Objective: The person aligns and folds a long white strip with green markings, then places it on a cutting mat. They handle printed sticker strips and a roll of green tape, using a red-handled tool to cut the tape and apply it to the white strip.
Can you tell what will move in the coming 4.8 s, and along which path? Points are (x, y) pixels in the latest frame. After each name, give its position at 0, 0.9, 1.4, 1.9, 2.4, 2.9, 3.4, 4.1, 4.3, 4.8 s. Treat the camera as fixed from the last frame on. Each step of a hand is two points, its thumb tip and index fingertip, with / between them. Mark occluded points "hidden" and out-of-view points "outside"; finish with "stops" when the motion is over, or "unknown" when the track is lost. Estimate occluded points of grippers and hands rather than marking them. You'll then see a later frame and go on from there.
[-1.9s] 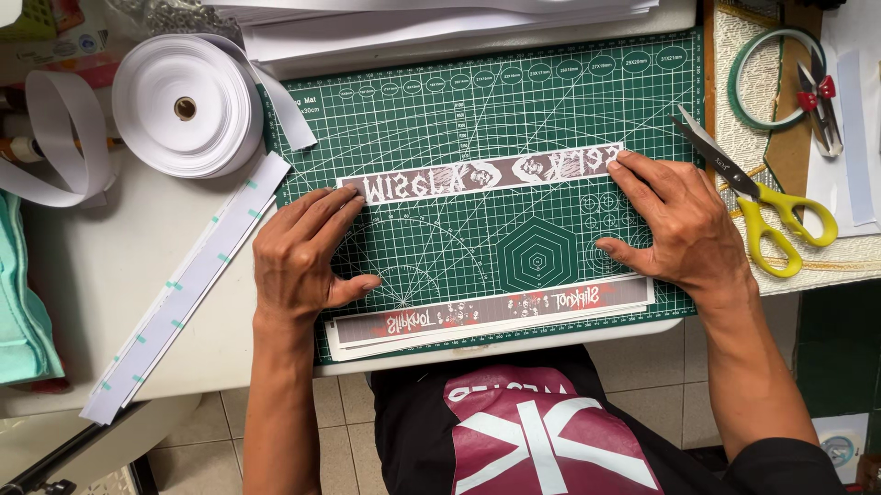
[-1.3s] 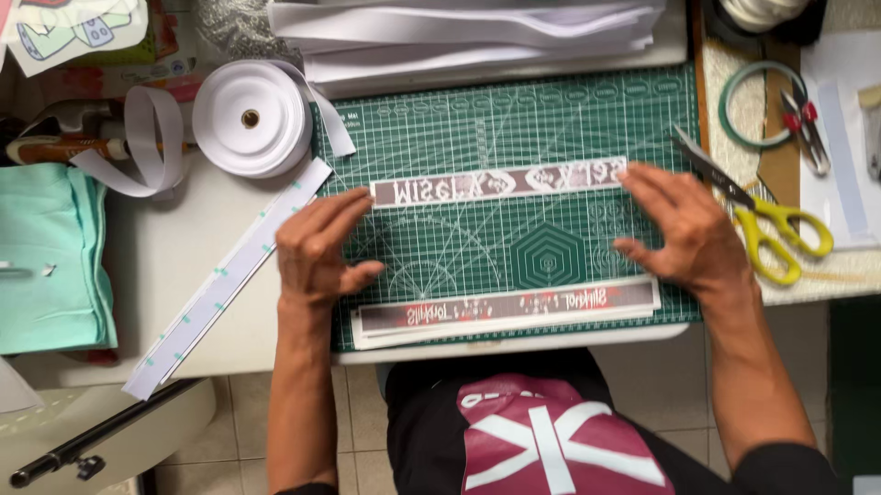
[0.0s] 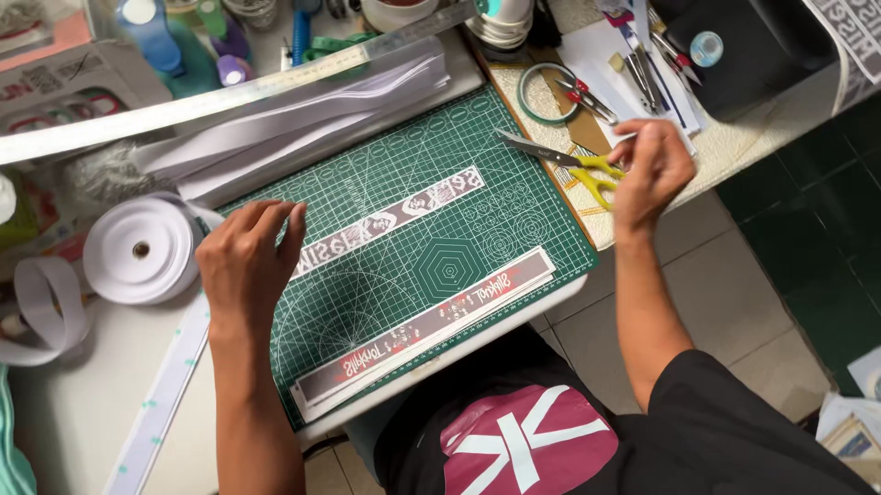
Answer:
white ribbon strip: hidden hidden hidden (243, 121) (252, 120) (292, 216) (387, 191) (395, 219) (397, 214) (389, 206)
left hand: (298, 204)/(289, 215) (272, 196)/(256, 208) (279, 188)/(266, 213) (269, 185)/(258, 209) (273, 185)/(260, 209) (322, 218)/(299, 196) (278, 235)/(272, 233) (260, 287)/(263, 281) (259, 280)/(262, 275) (251, 264)/(251, 263)
right hand: (649, 124)/(625, 129) (583, 127)/(578, 115) (391, 114)/(393, 99) (323, 94)/(330, 87) (334, 76)/(331, 75) (334, 200)/(330, 187) (500, 148)/(499, 144) (513, 154)/(511, 150) stops

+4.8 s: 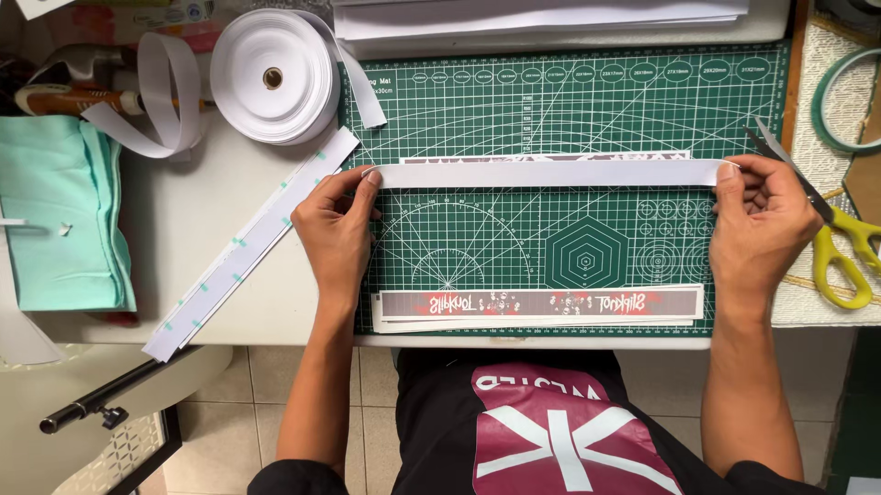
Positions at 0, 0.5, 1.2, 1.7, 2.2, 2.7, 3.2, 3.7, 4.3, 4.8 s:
left hand: (376, 173)/(375, 168) (378, 167)/(372, 164) (378, 164)/(372, 163) (378, 164)/(371, 164) (379, 164)/(374, 166) (374, 164)/(368, 163) (376, 160)/(371, 160) (377, 161)/(371, 161) (378, 164)/(365, 153) (386, 176)/(391, 170)
right hand: (726, 170)/(728, 170) (719, 161)/(724, 168) (714, 157)/(721, 168) (716, 164)/(721, 170) (715, 164)/(721, 172) (717, 170)/(722, 172) (721, 168)/(726, 171) (721, 160)/(725, 166) (717, 165)/(730, 159) (709, 174)/(696, 173)

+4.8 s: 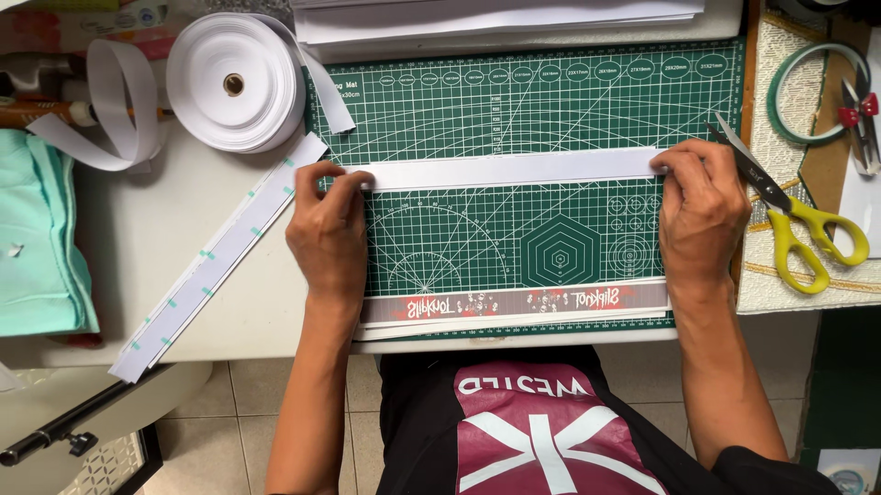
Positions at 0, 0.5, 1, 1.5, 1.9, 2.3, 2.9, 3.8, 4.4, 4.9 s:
white ribbon strip: (504, 169) (515, 179) (520, 179) (519, 177) (521, 177) stops
left hand: (357, 183)/(361, 177) (379, 216)/(378, 187) (424, 228)/(425, 174) (425, 232)/(425, 176) (422, 231)/(420, 174) (456, 231)/(418, 174) (519, 253)/(475, 186) (588, 249)/(542, 182) (591, 243)/(547, 186) (593, 261)/(553, 188)
right hand: (672, 169)/(660, 168) (663, 202)/(659, 183) (651, 215)/(643, 178) (650, 211)/(643, 175) (653, 211)/(645, 182) (652, 207)/(646, 179) (654, 205)/(644, 179) (655, 210)/(647, 177) (653, 212)/(648, 175) (657, 212)/(655, 174)

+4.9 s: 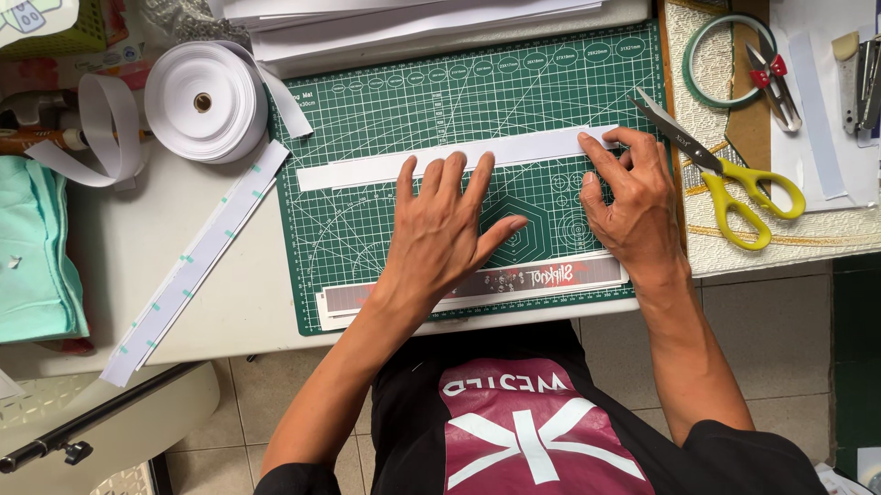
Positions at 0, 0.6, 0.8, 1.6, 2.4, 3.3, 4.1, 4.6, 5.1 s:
green tape roll: (730, 60) (730, 60) (730, 60) (730, 60) (503, 191) (480, 213) (487, 233) (487, 244) (479, 266)
red-handled thread snips: (774, 81) (774, 81) (774, 81) (715, 87) (556, 254) (545, 234) (506, 213) (499, 205) (490, 211)
left hand: (524, 220)/(484, 158) (279, 207)/(273, 196) (320, 216)/(312, 204) (421, 280)/(417, 261) (517, 309)/(445, 169) (502, 287)/(440, 197) (507, 316)/(472, 216) (500, 327)/(470, 213) (496, 321)/(472, 206)
right hand: (588, 175)/(581, 139) (669, 142)/(667, 120) (764, 114)/(783, 92) (693, 102)/(706, 87) (517, 274)/(523, 270) (488, 256)/(482, 216) (472, 224)/(488, 207) (465, 221)/(477, 207) (462, 228)/(471, 211)

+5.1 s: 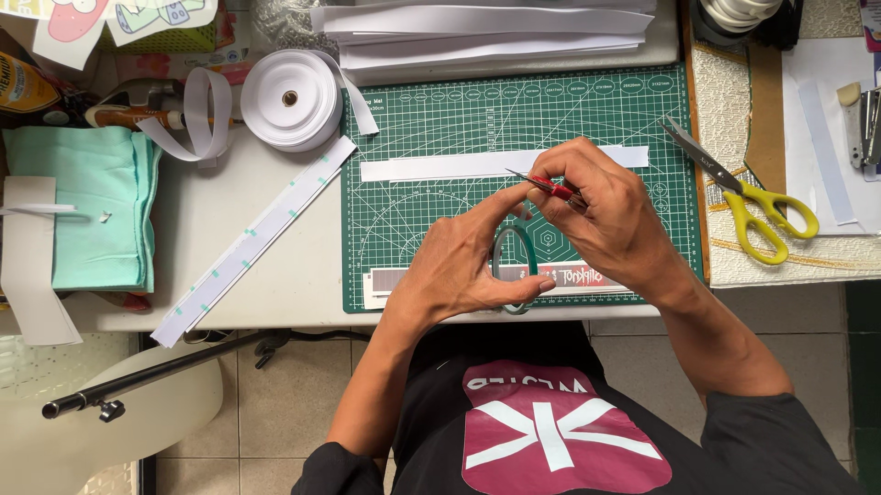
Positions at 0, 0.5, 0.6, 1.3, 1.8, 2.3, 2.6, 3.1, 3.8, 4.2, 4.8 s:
green tape roll: (515, 267) (514, 287) (512, 285) (500, 286) (505, 293) (505, 293) (505, 293) (504, 269) (510, 269) (504, 282) (505, 291)
red-handled thread snips: (551, 187) (565, 183) (570, 188) (542, 220) (535, 224) (530, 225) (531, 225) (581, 199) (570, 202) (567, 198) (565, 183)
left hand: (549, 284)/(532, 186) (545, 313)/(535, 196) (539, 316)/(533, 198) (516, 312)/(520, 194) (523, 320)/(528, 204) (524, 319)/(528, 204) (525, 320)/(530, 203) (527, 306)/(512, 182) (535, 315)/(519, 210) (531, 310)/(519, 203) (534, 324)/(531, 209)
right hand: (528, 197)/(535, 185) (533, 208)/(523, 192) (547, 209)/(532, 181) (553, 222)/(534, 230) (541, 227)/(526, 217) (538, 230)/(527, 228) (539, 231)/(530, 231) (552, 223)/(536, 199) (527, 221)/(526, 213) (526, 216)/(524, 210) (529, 217)/(521, 189)

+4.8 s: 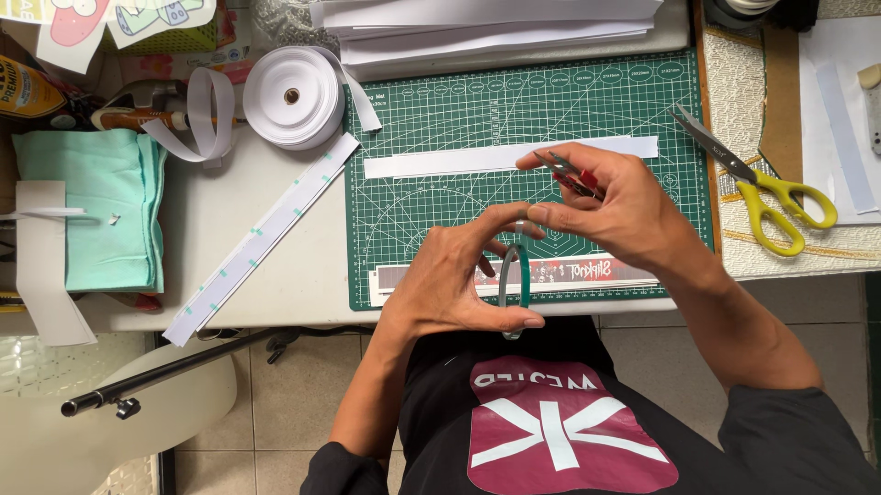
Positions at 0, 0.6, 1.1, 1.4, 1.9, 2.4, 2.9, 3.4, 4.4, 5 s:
green tape roll: (513, 287) (497, 275) (505, 280) (505, 280) (501, 272) (506, 255) (512, 252) (511, 266) (497, 270) (501, 271)
red-handled thread snips: (573, 176) (554, 216) (532, 224) (531, 224) (547, 212) (563, 199) (570, 196) (571, 191) (532, 218) (520, 222)
left hand: (542, 323)/(538, 204) (517, 302)/(510, 189) (527, 311)/(524, 198) (528, 310)/(525, 200) (523, 303)/(509, 184) (536, 295)/(506, 186) (536, 301)/(512, 194) (536, 307)/(519, 201) (512, 301)/(499, 191) (514, 306)/(505, 198)
right hand: (536, 213)/(528, 183) (568, 209)/(547, 230) (541, 223)/(535, 237) (540, 225)/(533, 238) (559, 208)/(540, 221) (528, 224)/(523, 209) (530, 215)/(530, 206) (532, 212)/(532, 204) (544, 215)/(532, 223) (534, 222)/(527, 229)

